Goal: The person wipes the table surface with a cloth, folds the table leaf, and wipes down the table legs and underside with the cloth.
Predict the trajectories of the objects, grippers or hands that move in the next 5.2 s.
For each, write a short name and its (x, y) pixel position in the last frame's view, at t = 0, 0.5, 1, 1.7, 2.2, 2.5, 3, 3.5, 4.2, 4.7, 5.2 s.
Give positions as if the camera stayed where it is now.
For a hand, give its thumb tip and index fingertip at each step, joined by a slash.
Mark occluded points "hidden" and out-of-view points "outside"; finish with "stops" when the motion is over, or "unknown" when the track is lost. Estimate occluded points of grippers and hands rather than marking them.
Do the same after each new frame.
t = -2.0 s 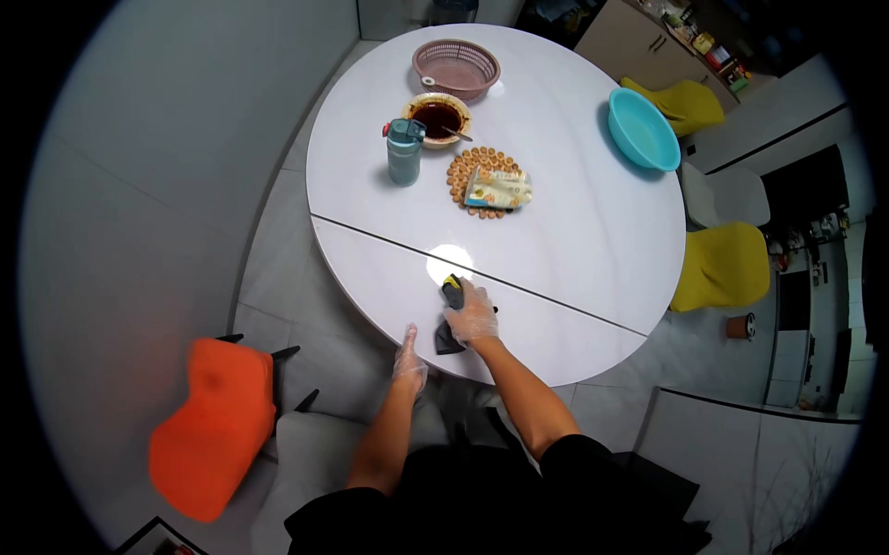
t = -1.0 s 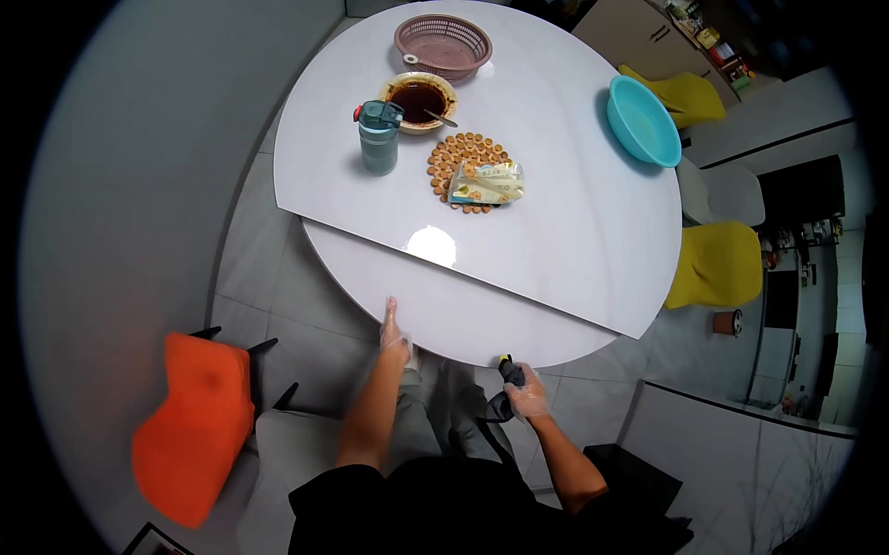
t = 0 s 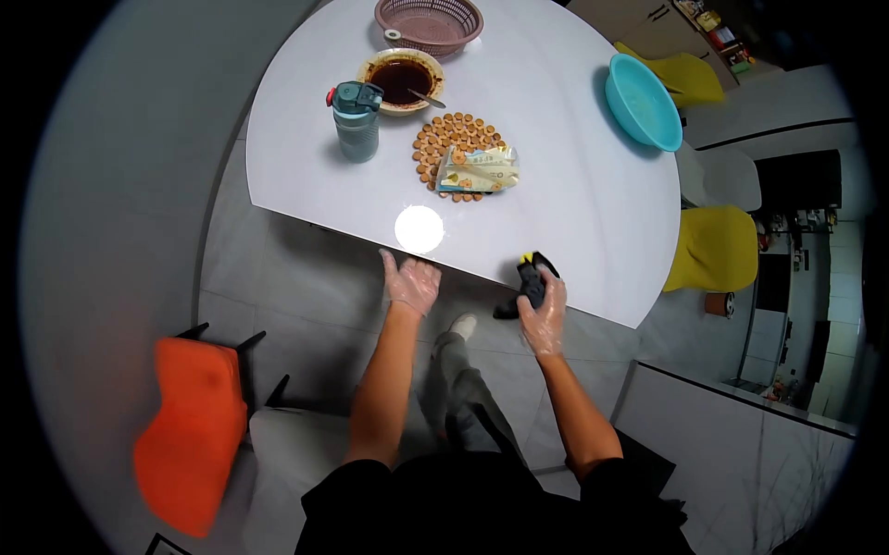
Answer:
gray and yellow cloth: (529, 283) (494, 256) (488, 260) (532, 266) (516, 335) (518, 301) (505, 337) (345, 307) (267, 141) (340, 190) (305, 193)
left hand: (380, 249)/(422, 242) (394, 229)/(418, 216) (377, 258)/(399, 253) (370, 267)/(407, 268) (381, 254)/(423, 253) (380, 249)/(425, 245) (370, 285)/(390, 285) (249, 316)/(268, 308) (211, 190)/(222, 195) (231, 157)/(239, 165) (279, 182)/(289, 142)
right hand: (527, 297)/(542, 269) (483, 293)/(484, 258) (502, 269)/(506, 252) (548, 269)/(548, 260) (538, 324)/(531, 297) (536, 307)/(526, 287) (527, 326)/(513, 308) (344, 289)/(352, 267) (247, 158)/(253, 134) (318, 194)/(333, 180) (277, 196)/(286, 185)

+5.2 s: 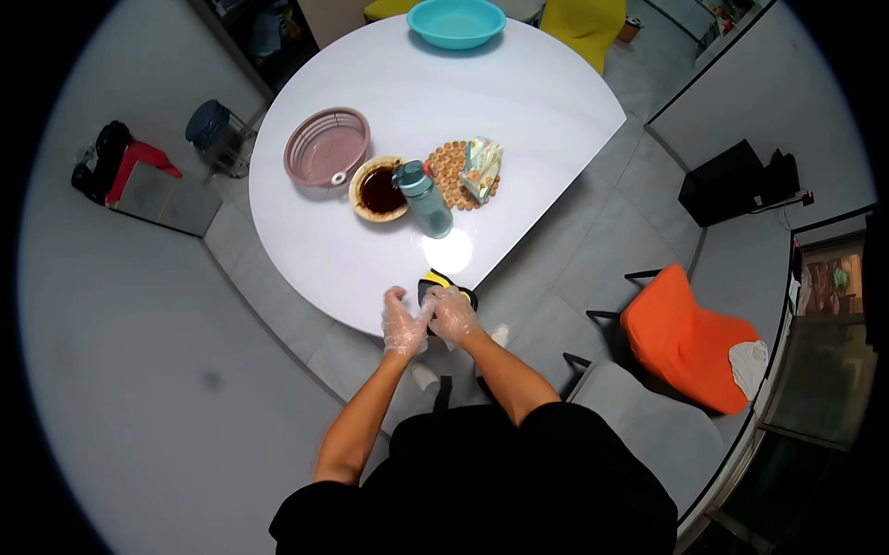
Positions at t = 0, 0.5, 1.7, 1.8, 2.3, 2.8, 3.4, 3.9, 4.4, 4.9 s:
gray and yellow cloth: (444, 293) (516, 254) (527, 193) (533, 190) (544, 153) (574, 114) (561, 133) (567, 68) (616, 112) (627, 136)
teal water bottle: (422, 198) (422, 198) (444, 206) (441, 219) (435, 223) stops
left hand: (434, 304)/(402, 287) (469, 218)/(428, 231) (469, 203)/(424, 210) (461, 212)/(421, 222) (524, 217)/(504, 213) (558, 172)/(541, 164) (583, 156)/(558, 157) (639, 136)/(625, 142) (663, 161)/(657, 166) (632, 168)/(627, 173)
right hand: (434, 315)/(430, 304) (518, 265)/(519, 255) (535, 195)/(531, 187) (540, 191)/(536, 183) (551, 164)/(541, 153) (579, 126)/(567, 112) (577, 143)/(567, 136) (567, 72)/(561, 64) (625, 116)/(621, 115) (629, 132)/(627, 133)

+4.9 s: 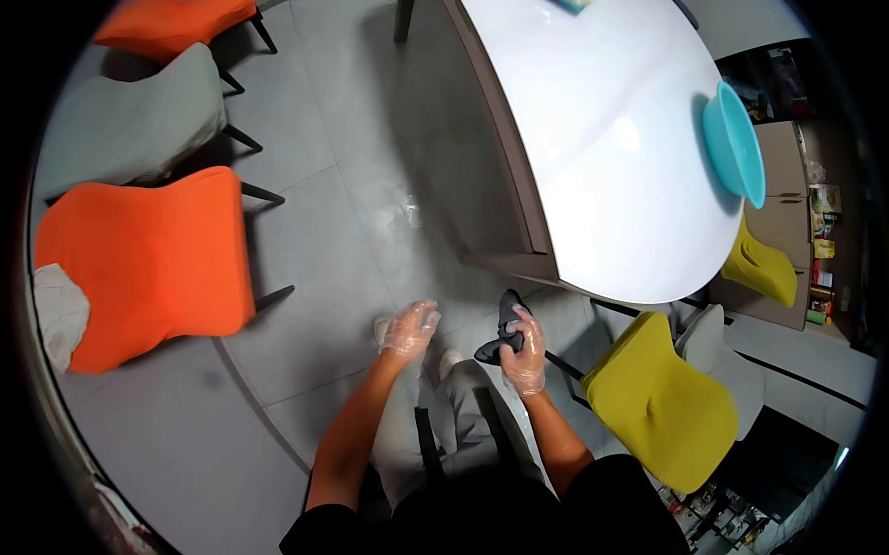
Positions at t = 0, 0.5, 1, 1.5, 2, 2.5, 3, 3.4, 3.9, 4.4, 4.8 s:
gray and yellow cloth: (506, 327) (509, 278) (551, 295) (539, 286) (528, 283) (522, 272) (564, 304) (561, 298) (540, 284) (538, 284) (548, 285)
left hand: (435, 320)/(430, 308) (506, 275)/(506, 246) (507, 257)/(504, 244) (515, 264)/(512, 243) (498, 267)/(505, 251) (497, 266)/(506, 253) (498, 266)/(506, 250) (494, 263)/(504, 244) (525, 301)/(522, 267) (518, 266)/(519, 257) (541, 294)/(532, 252)
right hand: (510, 342)/(513, 330) (513, 277)/(526, 266) (557, 299)/(579, 294) (552, 284)/(564, 286) (529, 280)/(541, 290) (515, 271)/(527, 282) (576, 296)/(594, 308) (571, 288)/(587, 300) (545, 289)/(564, 283) (565, 301)/(573, 276) (522, 289)/(570, 288)

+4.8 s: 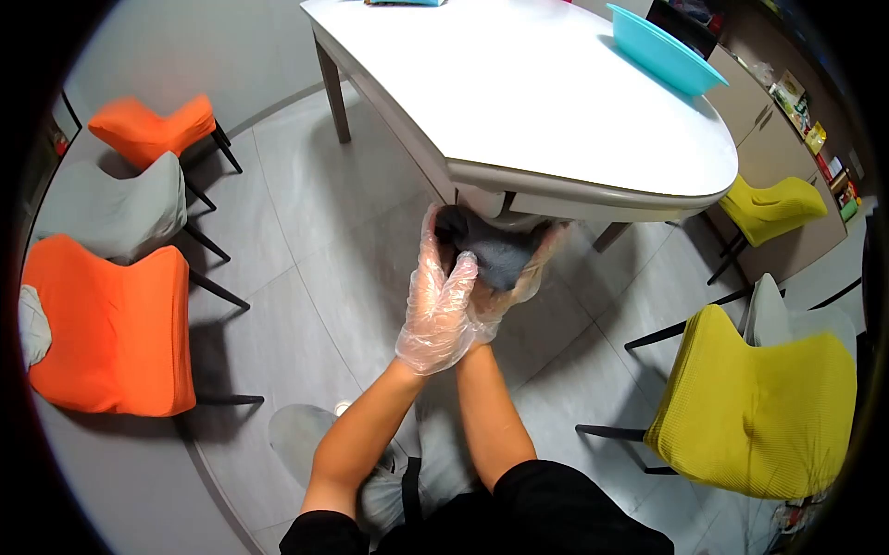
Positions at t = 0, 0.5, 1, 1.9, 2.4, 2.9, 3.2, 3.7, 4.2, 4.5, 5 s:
gray and yellow cloth: (486, 247) (468, 309) (484, 272) (467, 322) (458, 313) (459, 338) (459, 347) (455, 349) (493, 315) (476, 273) (479, 307)
left hand: (472, 257)/(440, 206) (445, 299)/(442, 282) (435, 249)/(438, 242) (438, 292)/(443, 298) (431, 297)/(440, 295) (408, 341)/(410, 344) (413, 341)/(416, 343) (423, 339)/(424, 338) (432, 334)/(434, 332) (430, 322)/(433, 317) (449, 286)/(452, 288)
right hand: (449, 271)/(529, 241) (483, 299)/(501, 289) (521, 264)/(528, 236) (471, 318)/(480, 309) (443, 290)/(472, 285) (447, 336)/(448, 327) (448, 345)/(454, 335) (460, 347)/(465, 336) (478, 290)/(488, 270) (464, 264)/(461, 275) (466, 288)/(460, 279)

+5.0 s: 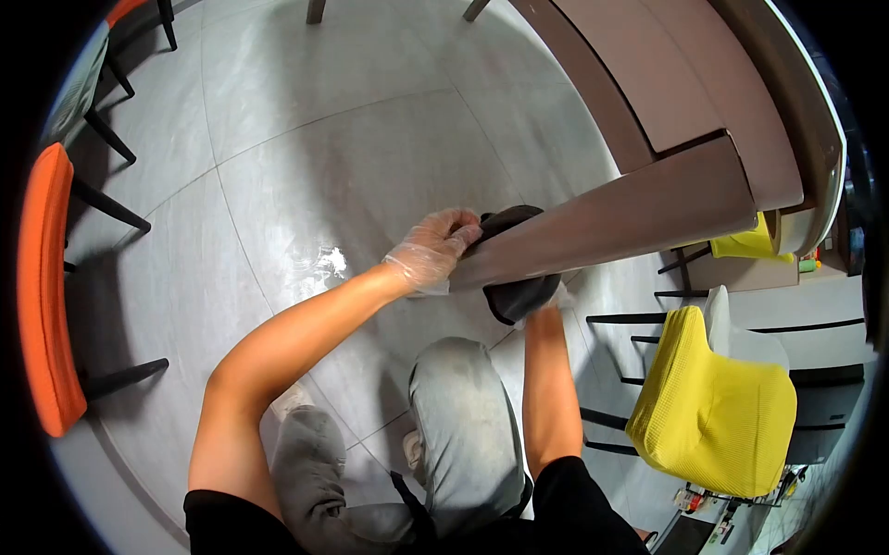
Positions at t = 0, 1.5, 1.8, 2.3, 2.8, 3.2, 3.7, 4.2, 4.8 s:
gray and yellow cloth: (518, 271) (427, 277) (448, 265) (635, 260) (480, 281) (438, 275) (421, 280) (480, 283) (610, 250)
left hand: (475, 231)/(473, 233) (401, 284)/(405, 274) (416, 266)/(419, 261) (573, 173)/(582, 165) (437, 271)/(444, 251) (412, 288)/(414, 273) (392, 296)/(393, 283) (429, 261)/(434, 253) (604, 237)/(581, 194)
right hand: (512, 242)/(494, 224) (447, 293)/(444, 284) (467, 298)/(464, 287) (632, 268)/(636, 247) (499, 300)/(493, 286) (462, 297)/(458, 291) (453, 296)/(447, 291) (498, 288)/(489, 274) (597, 241)/(608, 233)

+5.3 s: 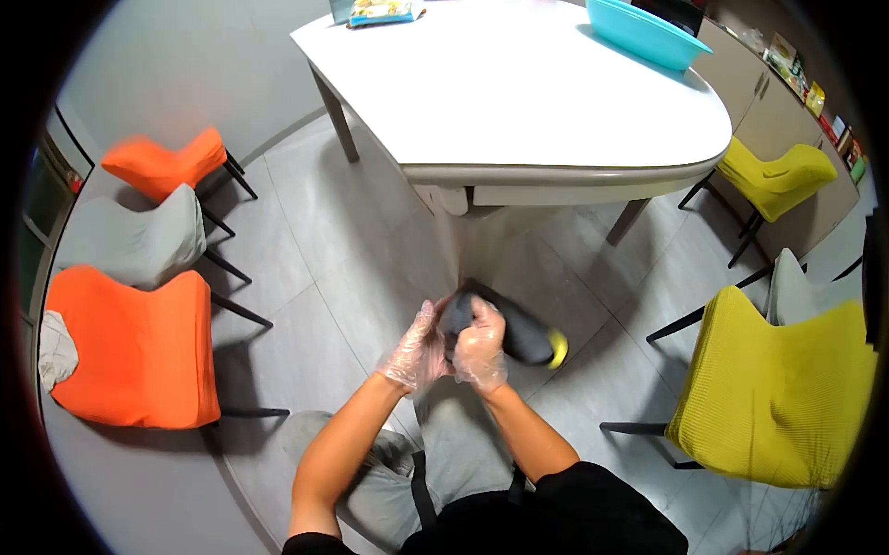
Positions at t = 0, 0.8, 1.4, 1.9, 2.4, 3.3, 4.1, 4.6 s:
gray and yellow cloth: (503, 326) (360, 250) (429, 225) (383, 160) (385, 154) (379, 138) (344, 129) (329, 106)
left hand: (424, 299)/(462, 303) (324, 242)/(324, 217) (443, 246)/(446, 230) (388, 170)/(382, 150) (382, 180)/(367, 135) (382, 149)/(354, 105) (334, 171)/(347, 156) (303, 230)/(308, 226)
right hand: (461, 318)/(454, 314) (448, 311)/(446, 295) (446, 261)/(537, 231) (455, 310)/(493, 279) (347, 281)/(326, 266) (340, 142)/(335, 114) (352, 150)/(336, 127) (344, 126)/(323, 105)

